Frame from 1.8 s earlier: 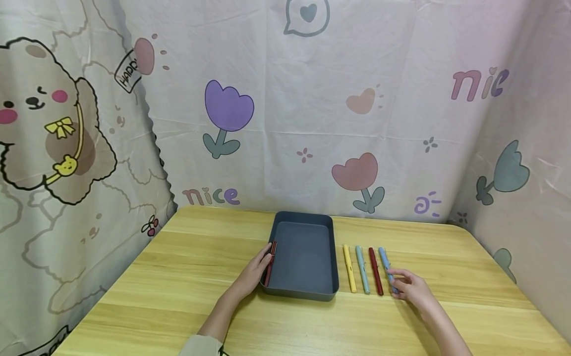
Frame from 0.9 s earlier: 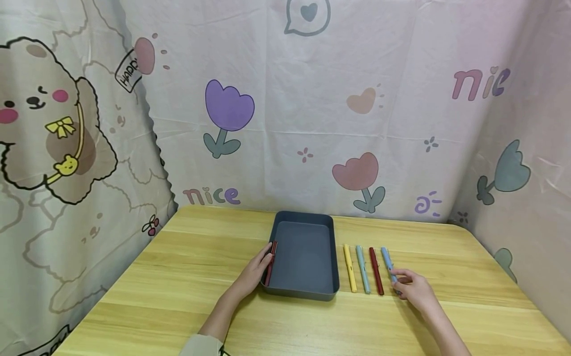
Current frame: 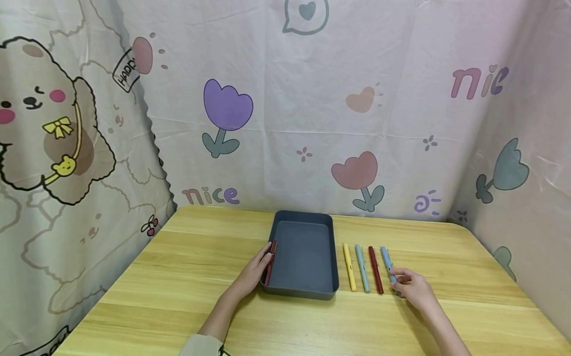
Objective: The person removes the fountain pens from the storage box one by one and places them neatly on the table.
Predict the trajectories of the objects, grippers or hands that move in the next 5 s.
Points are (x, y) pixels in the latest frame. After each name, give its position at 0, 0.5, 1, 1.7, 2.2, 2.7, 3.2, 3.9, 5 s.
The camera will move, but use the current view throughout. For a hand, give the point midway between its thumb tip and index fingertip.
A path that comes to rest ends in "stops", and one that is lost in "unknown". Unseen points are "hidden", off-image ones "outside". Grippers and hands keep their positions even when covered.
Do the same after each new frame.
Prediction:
right hand: (389, 282) (388, 284) (387, 284) (388, 284) (388, 284) (388, 283) (388, 283) (390, 277) (326, 264)

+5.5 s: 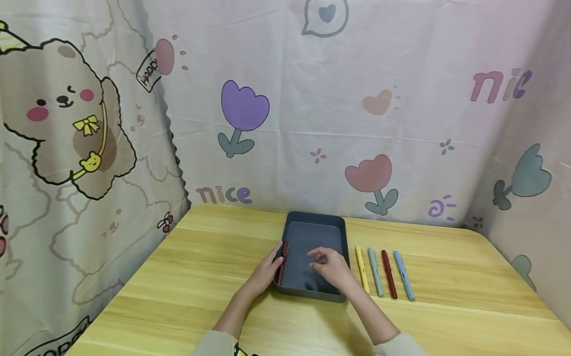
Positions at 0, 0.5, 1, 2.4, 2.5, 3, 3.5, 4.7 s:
dark red fountain pen: (284, 262) (284, 262) (284, 263) (294, 262) (294, 262) (297, 262) (303, 258) (353, 255)
right hand: (304, 264) (282, 267) (276, 271) (287, 270) (288, 270) (290, 269) (296, 265) (350, 263)

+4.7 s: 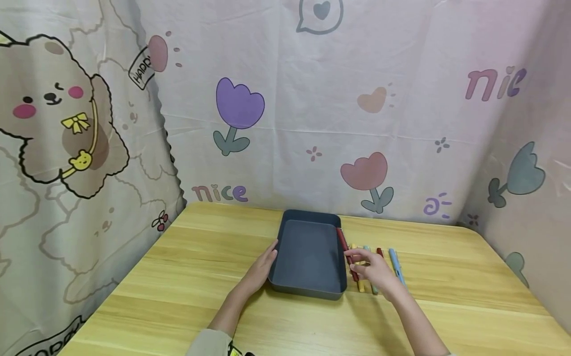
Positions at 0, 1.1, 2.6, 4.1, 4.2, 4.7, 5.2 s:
dark red fountain pen: (348, 254) (390, 260) (414, 271) stops
right hand: (345, 262) (388, 268) (413, 278) stops

